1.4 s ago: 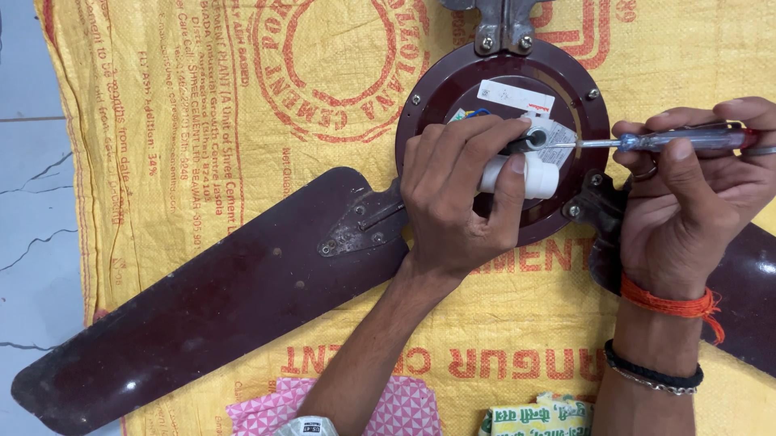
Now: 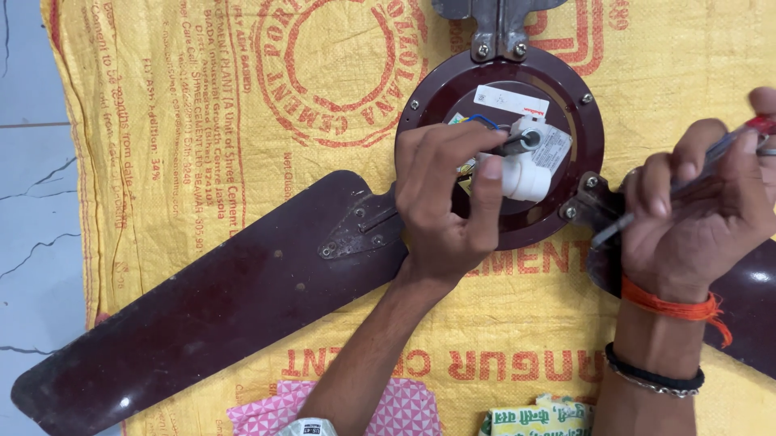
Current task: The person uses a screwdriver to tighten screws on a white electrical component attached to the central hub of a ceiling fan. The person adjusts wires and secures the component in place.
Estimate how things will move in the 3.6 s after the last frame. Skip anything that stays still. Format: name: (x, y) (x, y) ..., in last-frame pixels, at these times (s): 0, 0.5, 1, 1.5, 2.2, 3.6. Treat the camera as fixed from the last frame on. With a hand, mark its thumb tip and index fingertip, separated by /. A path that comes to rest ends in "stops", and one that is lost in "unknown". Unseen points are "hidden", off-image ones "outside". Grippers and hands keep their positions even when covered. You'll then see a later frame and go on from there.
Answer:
left hand: (492, 157)/(493, 140) (468, 154)/(458, 187) (466, 169)/(467, 199) (471, 170)/(471, 203) (484, 165)/(477, 201) (488, 161)/(479, 201)
right hand: (761, 139)/(733, 122) (619, 187)/(573, 226) (676, 192)/(577, 227) (673, 189)/(575, 225) (678, 189)/(576, 223) (672, 186)/(572, 221)

